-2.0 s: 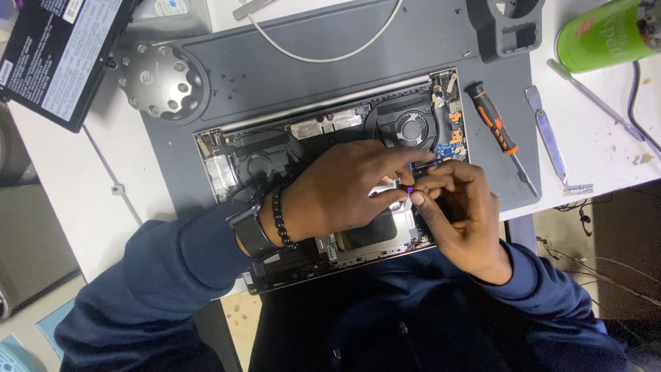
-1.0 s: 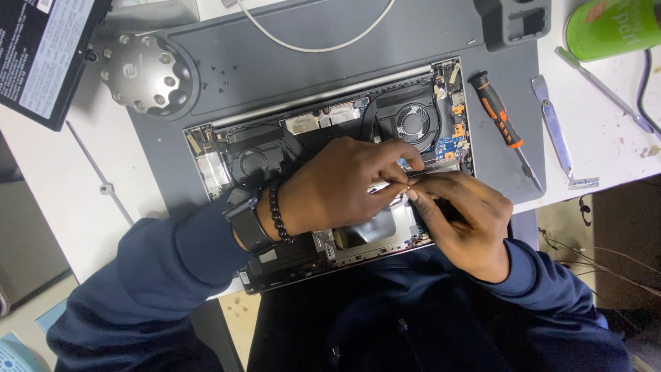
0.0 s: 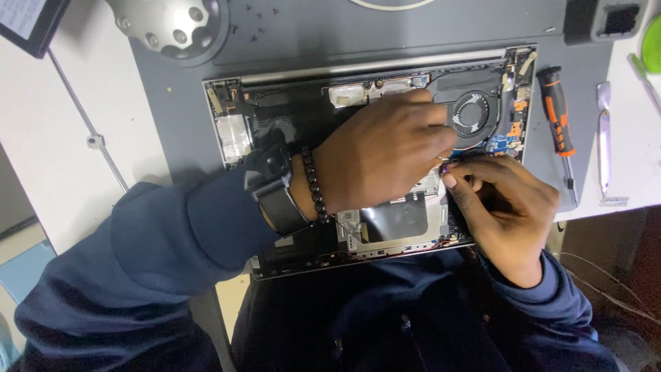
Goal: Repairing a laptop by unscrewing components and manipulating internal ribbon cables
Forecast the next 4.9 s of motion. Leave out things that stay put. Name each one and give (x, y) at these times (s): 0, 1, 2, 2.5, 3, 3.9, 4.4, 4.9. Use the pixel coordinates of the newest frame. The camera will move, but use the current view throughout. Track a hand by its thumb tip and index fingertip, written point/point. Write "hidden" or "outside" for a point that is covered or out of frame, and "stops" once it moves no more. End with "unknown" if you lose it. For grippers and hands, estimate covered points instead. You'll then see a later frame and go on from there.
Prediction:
white ribbon cable with purple tab: (435, 179) (443, 195) (451, 192) (444, 189) (431, 194) (434, 187) stops
left hand: (442, 156)/(432, 156) (437, 159)/(421, 176) (455, 160)/(437, 170) (459, 154)/(435, 150) (440, 137)/(430, 149) stops
right hand: (445, 172)/(453, 175) (455, 188)/(492, 176) (479, 188)/(469, 176) (461, 179)/(465, 171) (451, 170)/(457, 167) (453, 163)/(455, 162) stops

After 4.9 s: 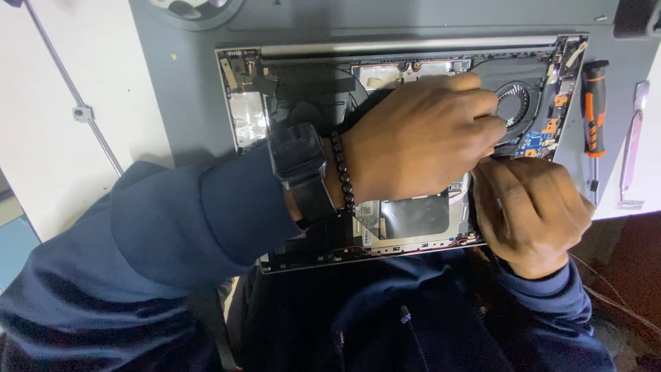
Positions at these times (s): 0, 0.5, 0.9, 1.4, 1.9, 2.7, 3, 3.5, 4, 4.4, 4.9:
left hand: (482, 136)/(462, 150) (484, 138)/(462, 151) (484, 131)/(460, 147) (475, 130)/(457, 151) (473, 151)/(453, 160) (480, 151)/(455, 157) (482, 147)/(449, 158) (490, 157)/(478, 146) (488, 157)/(480, 143) (490, 157)/(480, 143) (495, 150)/(475, 144)
right hand: (482, 160)/(488, 160) (490, 152)/(486, 157) (482, 160)/(492, 159) (481, 160)/(491, 161) (463, 181)/(487, 174) (477, 180)/(486, 179) (475, 181)/(487, 176) (476, 182)/(484, 176) (477, 179)/(482, 172) (490, 178)/(486, 170) (490, 167)/(491, 163)

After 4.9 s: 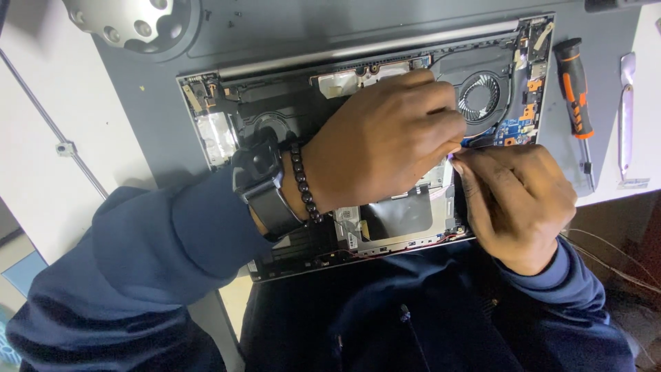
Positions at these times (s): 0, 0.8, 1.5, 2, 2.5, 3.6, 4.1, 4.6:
right hand: (463, 159)/(464, 155) (458, 155)/(462, 152) (458, 157)/(467, 153) (450, 170)/(460, 166) (445, 167)/(459, 167) (460, 153)/(469, 157) (456, 150)/(468, 156) (449, 160)/(462, 159)

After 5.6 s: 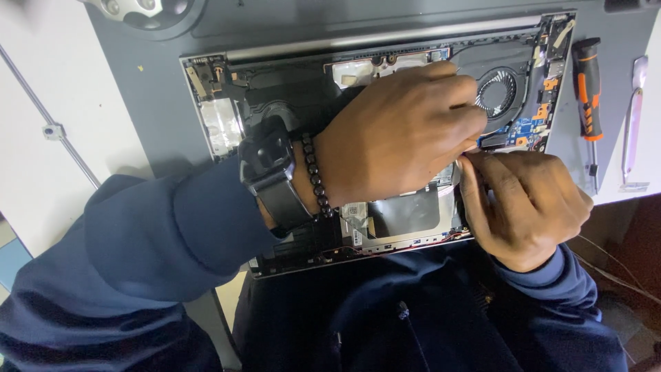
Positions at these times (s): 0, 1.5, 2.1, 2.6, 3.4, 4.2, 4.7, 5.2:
left hand: (472, 141)/(453, 136) (473, 137)/(450, 138) (472, 138)/(450, 137) (471, 142)/(455, 135) (478, 138)/(456, 135) (472, 133)/(450, 140) (469, 130)/(445, 140) (461, 128)/(444, 141)
right hand: (467, 151)/(477, 157) (468, 150)/(480, 148) (470, 147)/(475, 146) (470, 152)/(473, 147) (484, 153)/(479, 147) (473, 162)/(476, 151) (469, 149)/(476, 148) (463, 153)/(481, 153)

